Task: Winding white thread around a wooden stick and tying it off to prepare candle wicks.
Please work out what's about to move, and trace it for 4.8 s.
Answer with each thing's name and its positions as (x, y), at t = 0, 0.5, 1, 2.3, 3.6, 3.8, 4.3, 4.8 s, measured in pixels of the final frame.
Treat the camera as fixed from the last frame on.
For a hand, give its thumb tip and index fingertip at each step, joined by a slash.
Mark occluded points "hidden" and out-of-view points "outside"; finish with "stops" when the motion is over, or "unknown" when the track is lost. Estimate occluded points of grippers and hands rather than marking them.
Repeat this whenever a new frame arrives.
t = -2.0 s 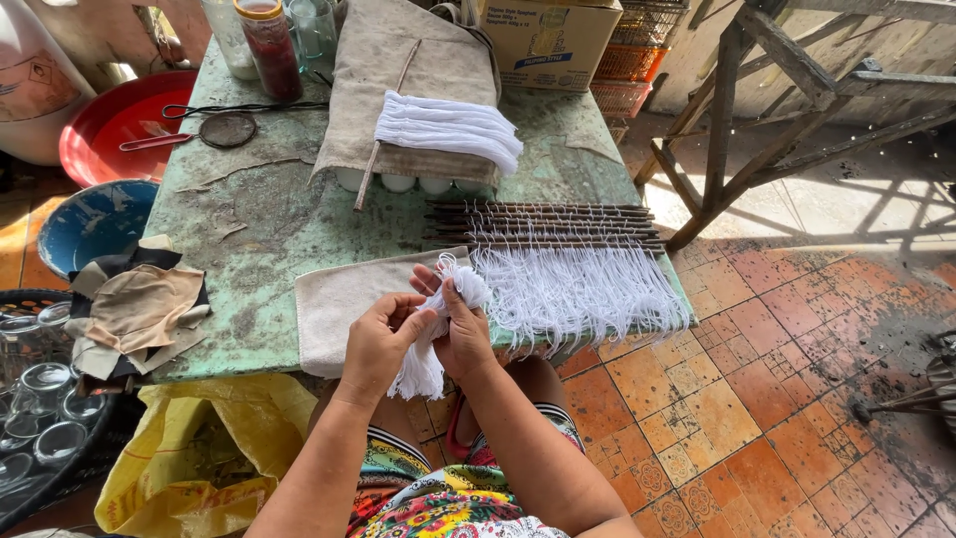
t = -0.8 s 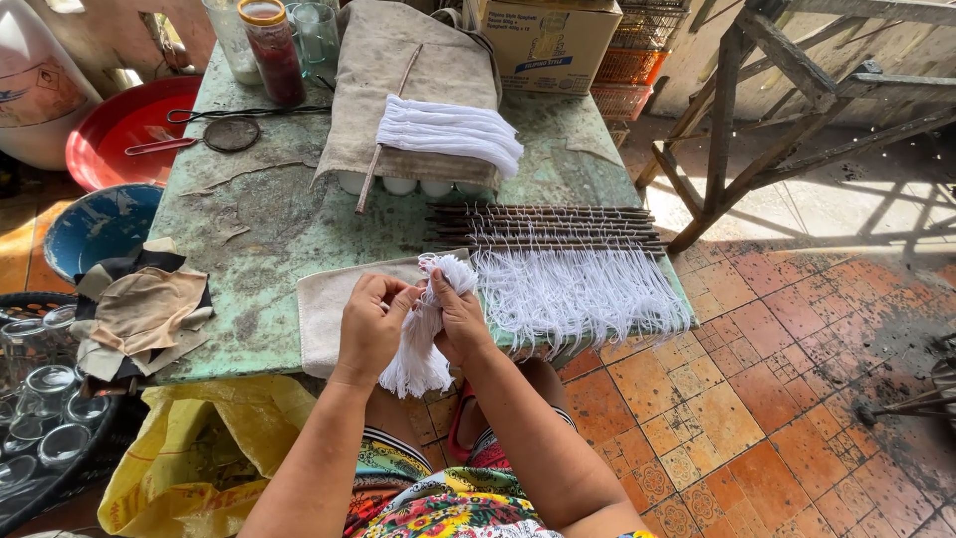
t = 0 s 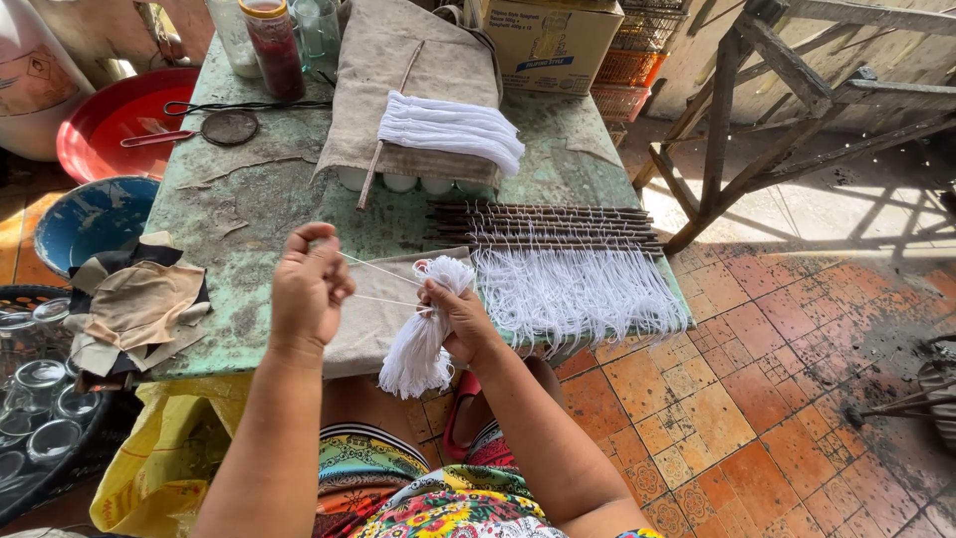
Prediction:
white thread strand: (376, 272) (302, 314) stops
left hand: (326, 235)/(319, 229) (215, 200)/(224, 194) (429, 280)/(423, 285) (400, 295)/(401, 297) (416, 294)/(409, 296) (405, 287)/(398, 292) (393, 288)/(391, 292) (412, 298)/(406, 299)
right hand: (426, 280)/(431, 286) (451, 265)/(451, 269) (430, 266)/(427, 277) (433, 268)/(434, 280) (430, 269)/(415, 278) (398, 316)/(408, 276) (402, 311)/(401, 293) (411, 314)/(411, 314)

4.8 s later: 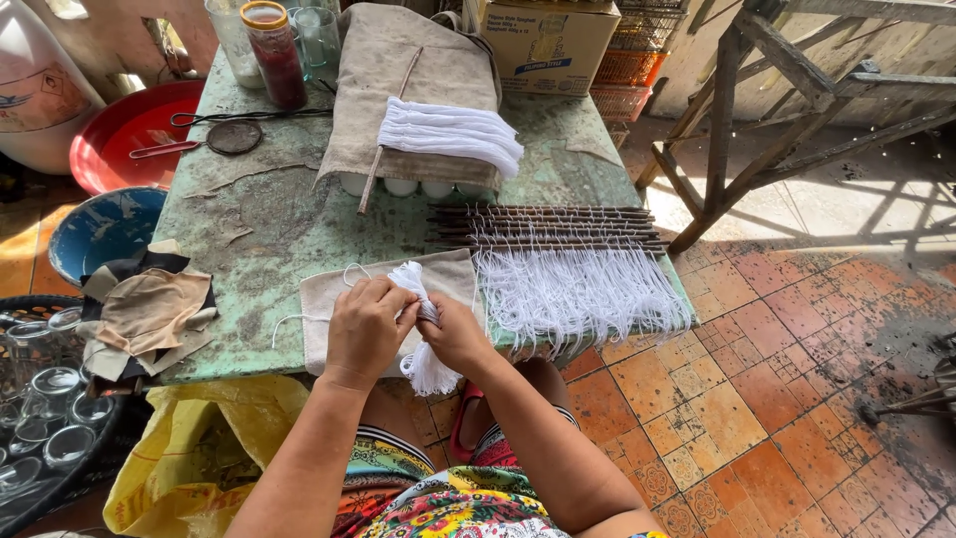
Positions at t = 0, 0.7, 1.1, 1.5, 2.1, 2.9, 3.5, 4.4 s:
bundle of white threads: (423, 329) (431, 324) (406, 350) (433, 352) (450, 337) (430, 349) (432, 352) (207, 161)
left hand: (415, 301)/(409, 302) (393, 284)/(393, 290) (394, 287)/(395, 294) (341, 262)/(338, 266) (174, 450)/(179, 462) (343, 359)/(348, 347) (388, 279)/(391, 283) (288, 207)/(282, 170)
right hand: (414, 318)/(414, 318) (423, 293)/(422, 282) (425, 294)/(426, 304) (419, 325)/(420, 329) (457, 297)/(445, 304) (431, 309)/(410, 323) (459, 411)/(456, 393) (466, 425)/(459, 410)

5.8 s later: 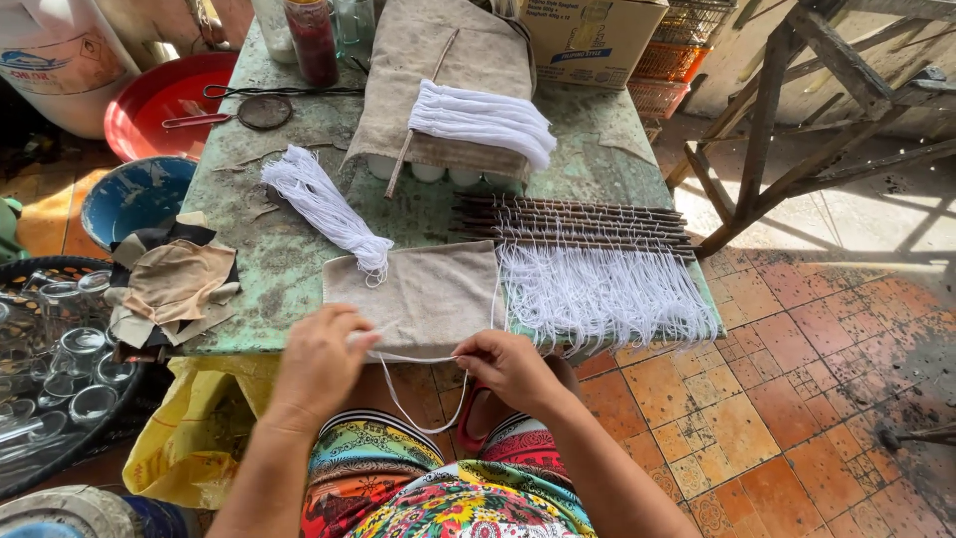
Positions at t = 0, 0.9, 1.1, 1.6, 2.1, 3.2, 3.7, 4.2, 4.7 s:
white thread strand: (415, 360) (445, 315) (453, 315) (443, 317) (453, 295) (467, 328) (474, 336) (482, 334) (585, 302)
left hand: (380, 344)/(373, 335) (384, 313)/(379, 313) (392, 315)/(383, 317) (376, 322)/(364, 324) (361, 308)/(350, 308) (459, 327)/(461, 330) (463, 335)/(462, 338) (469, 336)/(469, 334) (450, 338)/(452, 338)
right hand: (459, 361)/(454, 356) (526, 297)/(528, 303) (527, 295)/(529, 305) (519, 301)/(525, 311) (558, 288)/(555, 293) (463, 336)/(456, 333) (472, 330)/(471, 328) (503, 315)/(498, 334) (609, 296)/(602, 247)

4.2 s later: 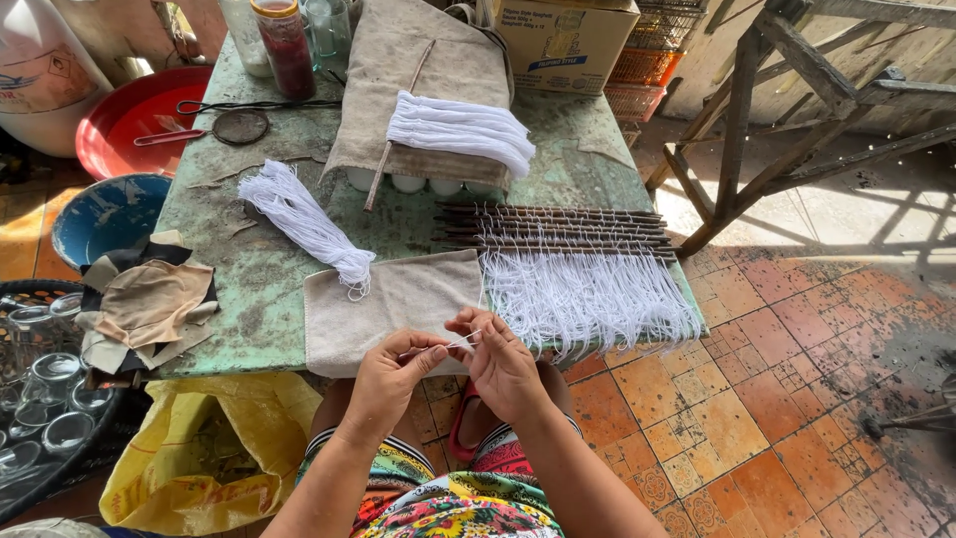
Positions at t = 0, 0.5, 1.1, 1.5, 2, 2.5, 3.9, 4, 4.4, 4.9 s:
white thread strand: (460, 344) (563, 308) (367, 289) (364, 294) (442, 371) (525, 351) (528, 350) (525, 353) hidden hidden
white thread strand: hidden hidden hidden (95, 335) (383, 361) (437, 314) (430, 312) (430, 309) (444, 335) (439, 375)
left hand: (451, 345)/(451, 343) (434, 346)/(436, 347) (357, 306)/(351, 305) (7, 298)/(10, 306) (405, 317)/(404, 311) (377, 315)/(377, 329) (350, 329)/(343, 332) (342, 324)/(335, 328) (442, 336)/(456, 320) (447, 374)/(448, 374)
right hand: (485, 322)/(480, 341) (588, 300)/(580, 251) (357, 301)/(342, 281) (344, 316)/(344, 277) (408, 345)/(401, 327) (514, 288)/(513, 296) (545, 295)/(540, 298) (542, 293)/(539, 295) (433, 350)/(430, 342) (434, 356)/(430, 369)

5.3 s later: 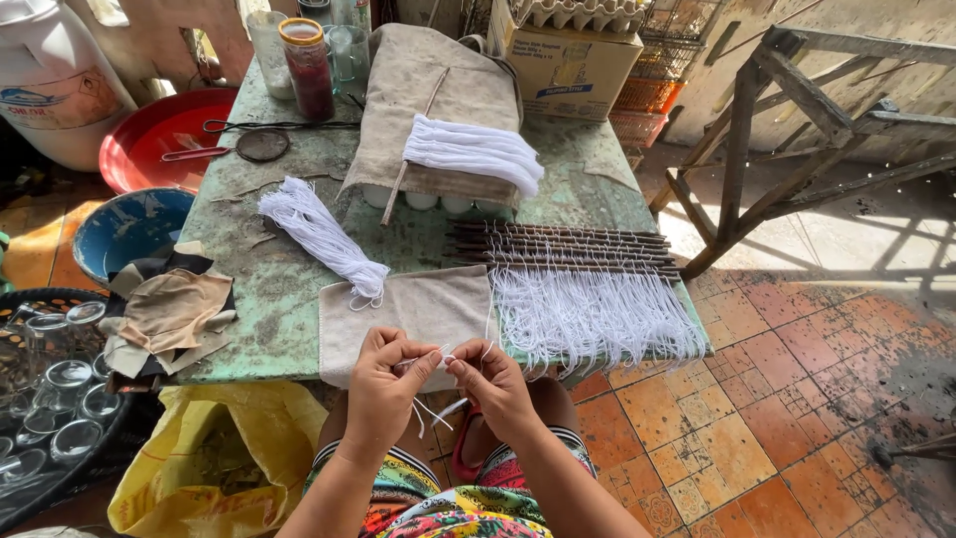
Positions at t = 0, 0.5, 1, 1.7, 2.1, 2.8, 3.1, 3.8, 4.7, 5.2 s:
white thread strand: (442, 363) (455, 360) (463, 375) (594, 326) (471, 363) (518, 394) (517, 398) (517, 389) hidden hidden
white thread strand: hidden hidden hidden (340, 289) (414, 332) (434, 337) (433, 345) (440, 332) (468, 351) (465, 385)
left hand: (435, 357)/(436, 349) (449, 362)/(451, 365) (453, 365)/(458, 359) (363, 314)/(356, 314) (459, 377)/(455, 373) (360, 329)/(359, 338) (357, 344)/(359, 342) (379, 334)/(370, 339) (470, 348)/(473, 346) (484, 369)/(484, 370)
right hand: (454, 365)/(455, 367) (463, 363)/(464, 361) (482, 381)/(482, 392) (592, 316)/(578, 292) (452, 387)/(440, 371) (523, 331)/(516, 337) (525, 335)/(520, 338) (541, 330)/(535, 332) (470, 350)/(471, 346) (462, 365)/(456, 365)

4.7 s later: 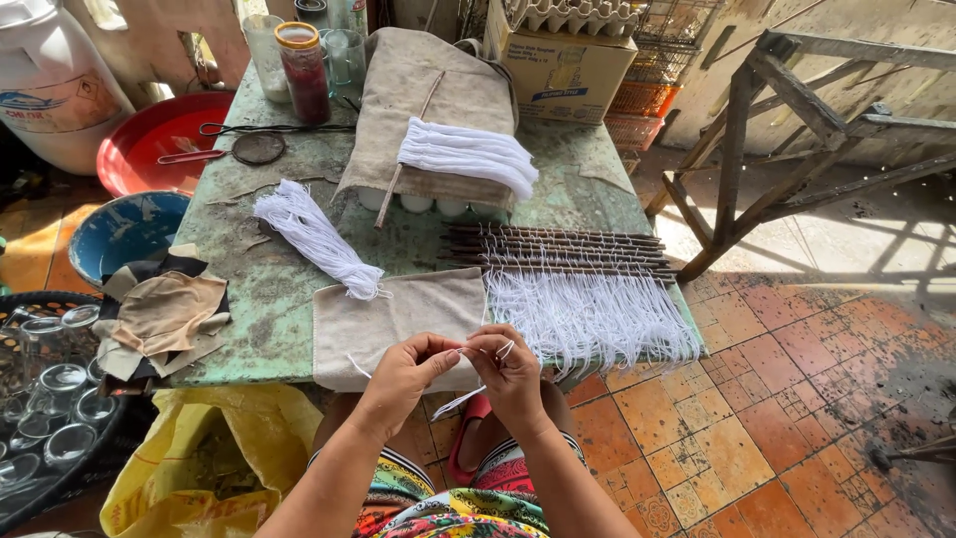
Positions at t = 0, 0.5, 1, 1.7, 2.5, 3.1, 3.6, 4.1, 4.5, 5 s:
white thread strand: (460, 351) (457, 385) (461, 358) (459, 376) (637, 338) (495, 354) (489, 366) (483, 408) (515, 401) (517, 392)
white thread strand: hidden hidden hidden hidden hidden hidden (410, 329) (448, 364) (427, 342) (447, 338)
left hand: (463, 348)/(465, 346) (476, 369)/(476, 370) (459, 360)/(457, 361) (458, 355)/(459, 354) (386, 301)/(385, 291) (404, 307)/(404, 306) (473, 374)/(466, 377) (441, 347)/(443, 366) (347, 327)/(344, 322) (388, 337)/(384, 341)
right hand: (463, 350)/(464, 347) (455, 365)/(449, 365) (470, 346)/(469, 349) (482, 366)/(481, 385) (615, 325)/(627, 292) (469, 374)/(459, 339) (469, 387)/(451, 350) (488, 344)/(484, 349) (531, 343)/(529, 347) (533, 336)/(534, 339)

